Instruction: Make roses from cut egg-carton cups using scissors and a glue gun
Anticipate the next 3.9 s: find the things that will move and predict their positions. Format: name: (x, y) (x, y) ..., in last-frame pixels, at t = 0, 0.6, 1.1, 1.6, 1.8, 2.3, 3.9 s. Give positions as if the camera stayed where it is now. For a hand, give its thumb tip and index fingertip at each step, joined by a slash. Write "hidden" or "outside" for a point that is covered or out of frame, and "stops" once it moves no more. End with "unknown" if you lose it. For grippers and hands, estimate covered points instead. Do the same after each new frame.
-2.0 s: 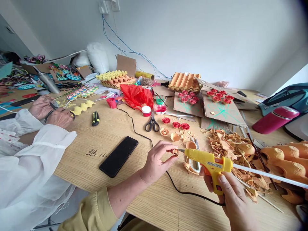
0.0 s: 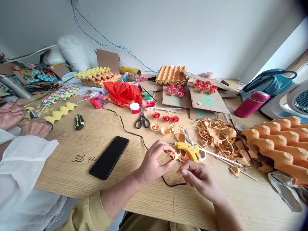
small orange egg-carton rose: (174, 156) (176, 159) (173, 154) (173, 154) (172, 154) (168, 148) (171, 153)
left hand: (175, 159)/(175, 154) (177, 163)/(178, 159) (172, 157)/(173, 154) (172, 157)/(174, 155) (172, 157)/(174, 154) (169, 151)/(170, 148) (172, 155)/(172, 152)

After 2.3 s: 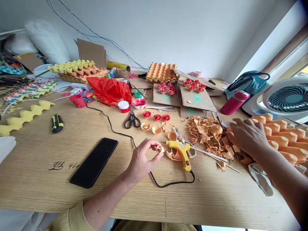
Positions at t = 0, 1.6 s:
right hand: (229, 129)/(231, 131) (203, 161)/(201, 174)

